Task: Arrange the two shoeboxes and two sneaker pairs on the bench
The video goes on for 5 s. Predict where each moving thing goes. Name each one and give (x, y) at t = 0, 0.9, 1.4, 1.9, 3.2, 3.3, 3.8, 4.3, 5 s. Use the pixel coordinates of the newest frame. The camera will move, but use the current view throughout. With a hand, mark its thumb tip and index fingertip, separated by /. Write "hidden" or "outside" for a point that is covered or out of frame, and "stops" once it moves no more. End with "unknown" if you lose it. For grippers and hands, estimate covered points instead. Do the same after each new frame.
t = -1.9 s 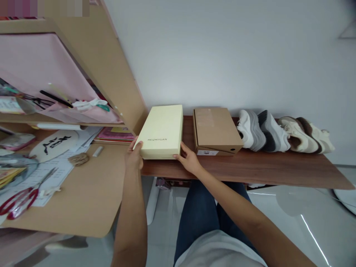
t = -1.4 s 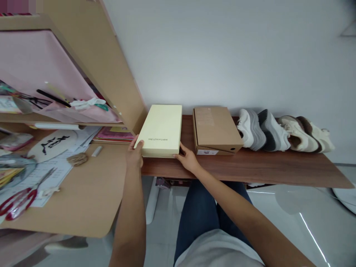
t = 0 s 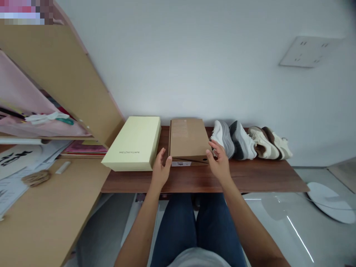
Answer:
brown cardboard shoebox: (189, 140) (189, 140) (180, 138) (178, 140) (199, 140) (200, 140) (189, 136) (182, 143) (179, 139)
left hand: (171, 157)/(166, 149) (171, 151)/(172, 148) (157, 148)/(158, 141) (166, 147)/(166, 139) (179, 160)/(181, 158) (181, 160)/(183, 158) (168, 151)/(167, 147) (162, 152)/(160, 147) (158, 150)/(157, 147)
right hand: (207, 152)/(208, 143) (201, 149)/(208, 140) (199, 152)/(203, 142) (195, 154)/(192, 149) (221, 142)/(216, 134) (224, 142)/(217, 136) (218, 146)/(211, 139) (200, 158)/(198, 154) (195, 154)/(196, 150)

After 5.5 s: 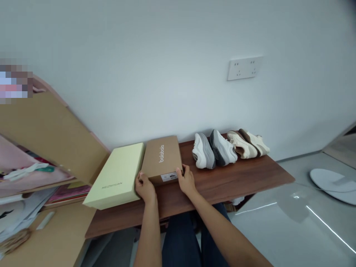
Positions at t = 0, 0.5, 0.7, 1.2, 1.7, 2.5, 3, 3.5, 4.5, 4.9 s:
white sneaker with gray sole: (203, 151) (203, 151) (203, 151) (203, 149) (202, 148) (192, 147) (191, 149) (195, 151) stops
white sneaker with gray sole: (223, 148) (223, 148) (223, 148) (223, 147) (222, 145) (211, 144) (208, 147) stops
cream sneaker with brown sole: (243, 145) (243, 145) (243, 145) (243, 145) (243, 145) (243, 145) (243, 145) (243, 145) (235, 141) (226, 139)
cream sneaker with brown sole: (256, 143) (256, 143) (256, 143) (256, 143) (256, 143) (256, 143) (256, 143) (256, 143) (256, 139) (243, 137)
left hand: (141, 174)/(142, 172) (181, 181)/(172, 171) (200, 171)/(194, 161) (206, 164)/(200, 158) (205, 160)/(201, 156) (201, 161)/(200, 156) (199, 163)/(199, 158) (223, 165)/(225, 155) (243, 153)/(240, 150) (236, 154)/(234, 149)
right hand: (178, 170)/(181, 166) (221, 171)/(218, 162) (232, 162)/(230, 155) (228, 159)/(229, 154) (228, 155)/(226, 152) (217, 157)/(216, 153) (212, 160)/(210, 156) (234, 152)/(231, 147) (259, 150)/(258, 144) (250, 150)/(245, 144)

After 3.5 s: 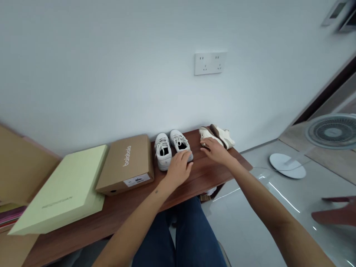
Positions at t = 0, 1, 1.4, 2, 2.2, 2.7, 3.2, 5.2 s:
white sneaker with gray sole: (181, 143) (181, 143) (181, 143) (181, 143) (181, 143) (181, 143) (181, 143) (188, 140)
cream sneaker with brown sole: (209, 136) (205, 138) (198, 136) (201, 135) (201, 135) (200, 136) (201, 139) (201, 139)
cream sneaker with brown sole: (224, 137) (223, 135) (213, 133) (213, 134) (212, 133) (214, 133) (213, 138) (210, 122)
left hand: (190, 164)/(192, 154) (212, 149)/(209, 146) (206, 150)/(205, 145) (209, 148)/(209, 143) (209, 148)/(209, 143) (211, 149)/(210, 139) (155, 257)/(160, 254) (199, 151)/(195, 144)
right hand: (202, 150)/(199, 144) (226, 144)/(225, 139) (218, 145)/(215, 140) (217, 145)/(214, 140) (217, 145)/(214, 140) (220, 145)/(216, 135) (205, 199)/(199, 192) (214, 137)/(216, 135)

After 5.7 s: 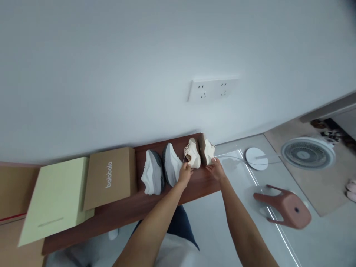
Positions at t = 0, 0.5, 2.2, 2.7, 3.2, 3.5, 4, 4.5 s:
brown cardboard shoebox: (110, 177) (110, 177) (120, 170) (111, 175) (126, 177) (126, 176) (124, 179) (124, 179)
cream sneaker with brown sole: (207, 151) (204, 155) (202, 158) stops
left hand: (190, 164)/(192, 164) (183, 182)/(181, 174) (89, 202)/(91, 193) (96, 214)/(96, 196) (104, 203)/(100, 190) (85, 207)/(86, 193) (26, 228)/(42, 220) (20, 252)/(13, 237)
right hand: (211, 159)/(212, 161) (208, 165)/(211, 163) (134, 190)/(140, 183) (122, 194)/(120, 194) (131, 200)/(141, 188) (132, 202)/(141, 187) (69, 215)/(80, 207) (61, 217)/(59, 222)

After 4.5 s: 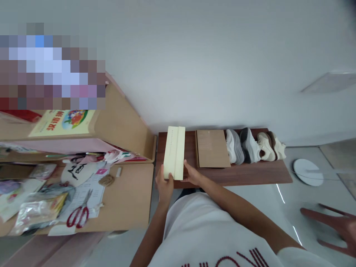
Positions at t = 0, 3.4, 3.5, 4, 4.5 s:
left hand: (168, 173)/(161, 164) (160, 156)/(160, 155) (163, 156)/(162, 156) (163, 157)/(166, 158) (159, 161)/(162, 164)
right hand: (183, 161)/(176, 166) (185, 158)/(190, 153) (183, 157)/(186, 153) (184, 157)/(185, 156) (187, 159)/(186, 158)

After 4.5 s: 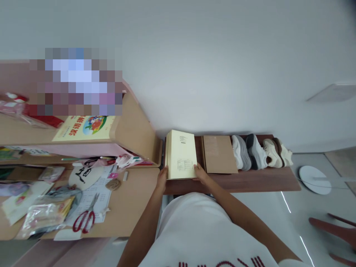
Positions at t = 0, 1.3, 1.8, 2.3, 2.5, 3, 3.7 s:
right hand: (194, 164)/(193, 163) (189, 166)/(191, 159) (196, 168)/(199, 156) (198, 169)/(197, 159) (195, 167)/(194, 159) (189, 164)/(189, 162) (197, 164)/(197, 158)

